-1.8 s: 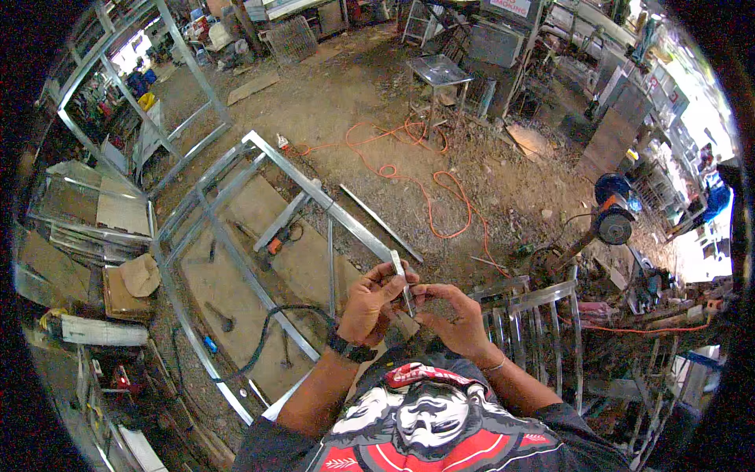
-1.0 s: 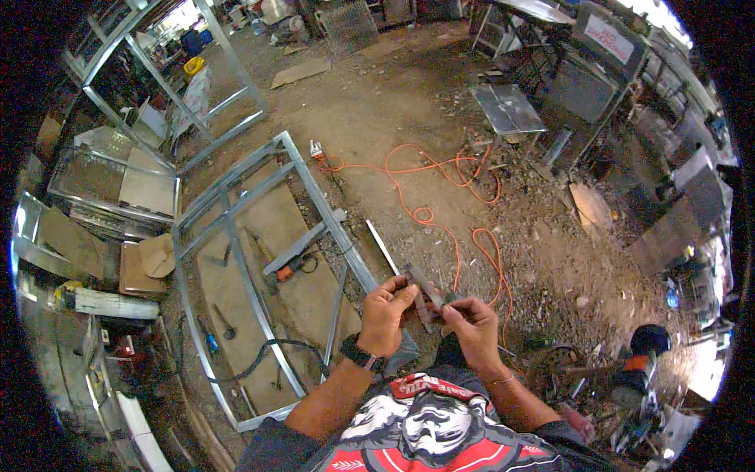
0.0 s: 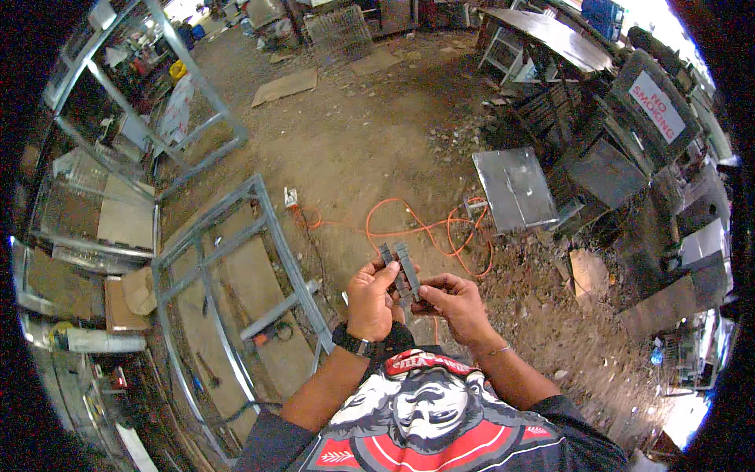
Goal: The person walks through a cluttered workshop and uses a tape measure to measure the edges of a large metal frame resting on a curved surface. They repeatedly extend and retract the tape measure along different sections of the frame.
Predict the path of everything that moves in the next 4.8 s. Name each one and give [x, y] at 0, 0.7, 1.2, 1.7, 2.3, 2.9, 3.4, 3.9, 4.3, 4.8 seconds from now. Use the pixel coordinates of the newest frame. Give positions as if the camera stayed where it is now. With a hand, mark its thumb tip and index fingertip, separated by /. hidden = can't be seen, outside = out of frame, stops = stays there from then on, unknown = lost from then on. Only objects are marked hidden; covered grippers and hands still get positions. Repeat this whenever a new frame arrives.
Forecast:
bunch of short metal strips: [401, 271] [371, 111] [366, 55] [359, 19] [379, 1] outside outside outside outside outside
left hand: [396, 265]/[399, 260] [373, 107]/[372, 105] [368, 51]/[367, 52] [361, 17]/[362, 18] outside/[381, 1] outside outside outside outside outside
right hand: [426, 291]/[422, 289] [382, 122]/[384, 124] [375, 61]/[377, 63] [375, 22]/[371, 28] [383, 4]/[381, 8] outside outside outside outside outside

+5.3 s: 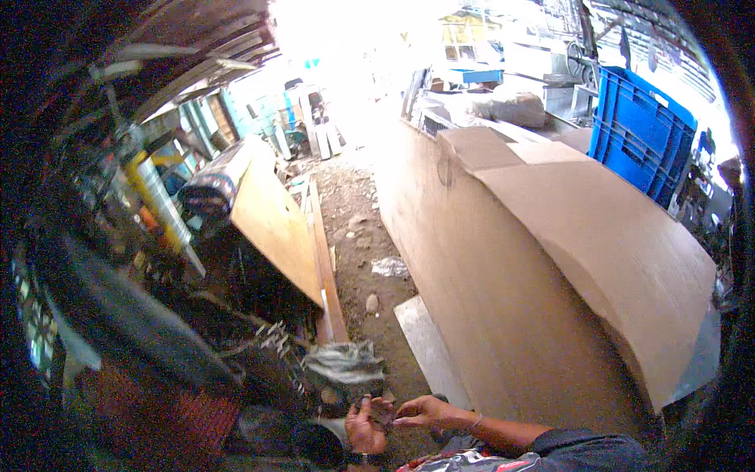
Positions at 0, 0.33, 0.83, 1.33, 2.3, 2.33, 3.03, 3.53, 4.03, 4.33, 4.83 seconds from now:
bunch of short metal strips: [380, 412] [325, 383] [313, 299] [308, 248] [301, 185] [300, 182] [306, 117] [303, 121] [295, 125] [290, 124] [281, 128]
single flat metal strip: hidden hidden hidden hidden hidden hidden hidden hidden [300, 123] [293, 121] [283, 125]
left hand: [366, 396]/[368, 395] [333, 392]/[334, 393] [324, 341]/[322, 347] [311, 246]/[310, 252] [303, 186]/[303, 187] [303, 183]/[303, 184] [304, 117]/[306, 115] [303, 121]/[303, 121] [297, 124]/[296, 125] [291, 123]/[292, 124] [283, 127]/[283, 128]
right hand: [396, 419]/[396, 416] [381, 224]/[373, 227] [324, 110]/[320, 101] [323, 99]/[320, 95] [352, 176]/[358, 181] [352, 176]/[358, 182] [354, 145]/[355, 147] [325, 129]/[326, 131] [303, 122]/[303, 123] [295, 119]/[297, 120] [283, 122]/[283, 124]

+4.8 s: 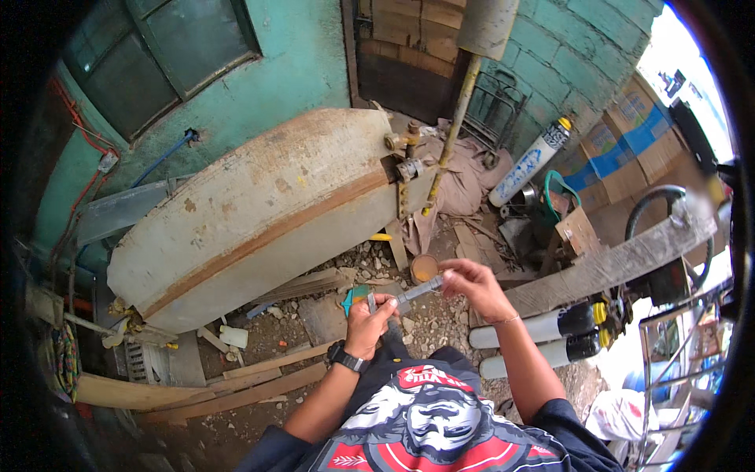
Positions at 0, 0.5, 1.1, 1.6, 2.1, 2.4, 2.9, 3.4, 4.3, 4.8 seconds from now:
bunch of short metal strips: [372, 303] [374, 252] [462, 236] [412, 232] [374, 261] [379, 243] [385, 238] [392, 232] [378, 212] [382, 205]
single flat metal strip: [419, 289] [406, 212] [466, 164] [419, 174] [377, 215] [371, 209] [380, 200] [375, 192] [366, 181] [366, 180]
left hand: [393, 302]/[395, 302] [391, 241]/[391, 243] [450, 219]/[452, 205] [413, 217]/[409, 211] [382, 242]/[382, 243] [380, 232]/[380, 234] [392, 228]/[393, 231] [391, 219]/[391, 221] [376, 198]/[379, 199] [377, 195]/[376, 198]
right hand: [448, 276]/[442, 274] [468, 219]/[462, 223] [455, 159]/[443, 164] [416, 165]/[410, 172] [401, 94]/[398, 100] [390, 77]/[388, 79] [370, 116]/[375, 114] [378, 121]/[377, 114] [375, 124]/[378, 119] [377, 122]/[379, 121]

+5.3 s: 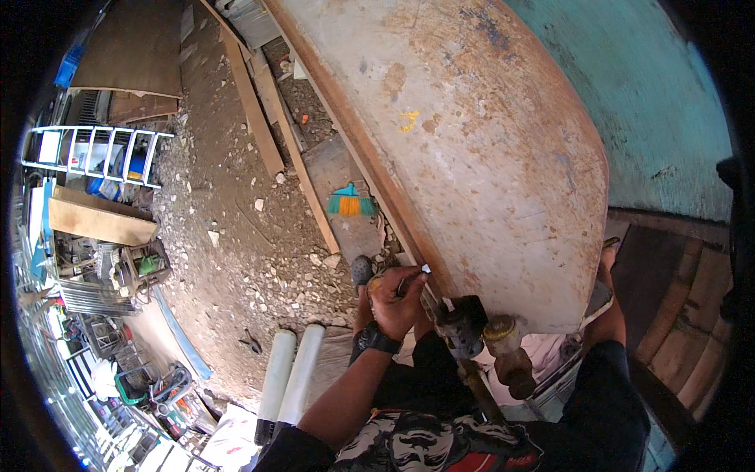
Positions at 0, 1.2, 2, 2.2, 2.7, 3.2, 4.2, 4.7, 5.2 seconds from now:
bunch of short metal strips: [402, 287] hidden [361, 300] [342, 307] [310, 312] hidden hidden hidden hidden
short yellow clamp lever: [610, 243] [607, 239] [608, 248] [610, 263] [606, 305] [526, 374] [478, 389] stops
left hand: [423, 279]/[418, 271] [423, 277]/[418, 274] [380, 289]/[376, 281] [357, 304]/[355, 297] [317, 311]/[318, 305] [240, 306]/[241, 307] [277, 311]/[274, 311] [299, 297]/[292, 299] [293, 315]/[291, 316]
right hand: [599, 247]/[601, 249] [593, 239]/[594, 243] [605, 247]/[606, 251] [613, 253]/[611, 255] [650, 322]/[627, 292] [558, 383]/[572, 368] unknown

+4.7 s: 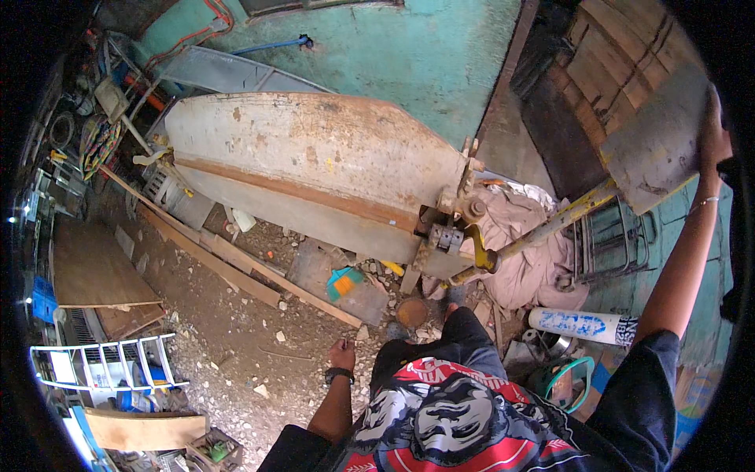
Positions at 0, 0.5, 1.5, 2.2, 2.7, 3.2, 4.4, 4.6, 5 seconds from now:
bending brake arm with cylindrical counterweight: [638, 128] [614, 106] [572, 109] [588, 96] stops
gray metal two-tier shelf frame: [236, 73] [236, 73] [236, 73] [236, 73] [236, 73] [236, 73] [227, 80] [230, 78] [209, 74]
left hand: [352, 342]/[349, 348] [358, 361]/[359, 365] [378, 351]/[375, 354] [296, 402]/[302, 399] [346, 458]/[348, 460] [215, 339]/[219, 340] [179, 78]/[182, 85] [179, 81]/[181, 87] [168, 89]/[169, 92]

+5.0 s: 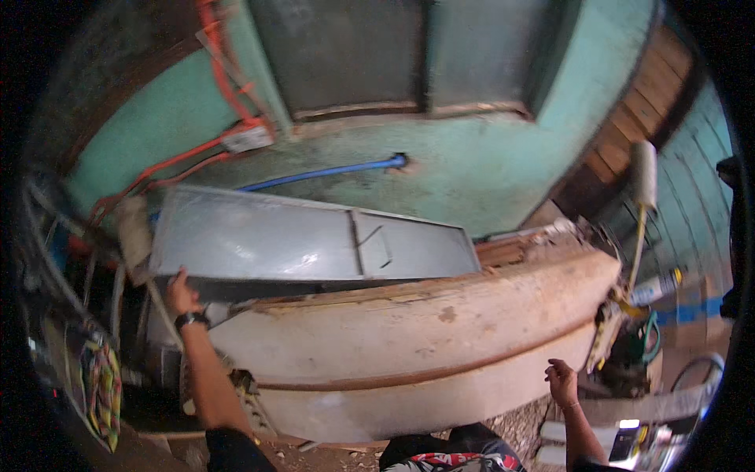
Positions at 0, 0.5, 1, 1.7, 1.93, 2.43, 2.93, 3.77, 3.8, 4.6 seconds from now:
bunch of short metal strips: hidden hidden hidden hidden hidden [510, 172] [577, 165] hidden hidden hidden
gray metal two-tier shelf frame: [309, 245] [295, 234] [306, 223] [402, 168] [469, 153] [525, 144] [542, 149] [556, 160] [556, 159] [540, 147]
left hand: [184, 266]/[187, 271] [201, 219]/[197, 232] [210, 230]/[203, 255] [553, 116]/[540, 92] [535, 138]/[527, 93] [547, 169]/[500, 128] [599, 176]/[572, 134] [575, 165]/[562, 152] [581, 176]/[569, 161] [528, 163]/[513, 149]
right hand: [549, 370]/[549, 364] [481, 269]/[473, 254] [439, 268]/[442, 249] [527, 152]/[544, 132] [595, 150]/[602, 143] [622, 155]/[633, 147] [631, 166]/[641, 158] [638, 183]/[643, 183] [640, 187]/[645, 187] [628, 191]/[633, 188]

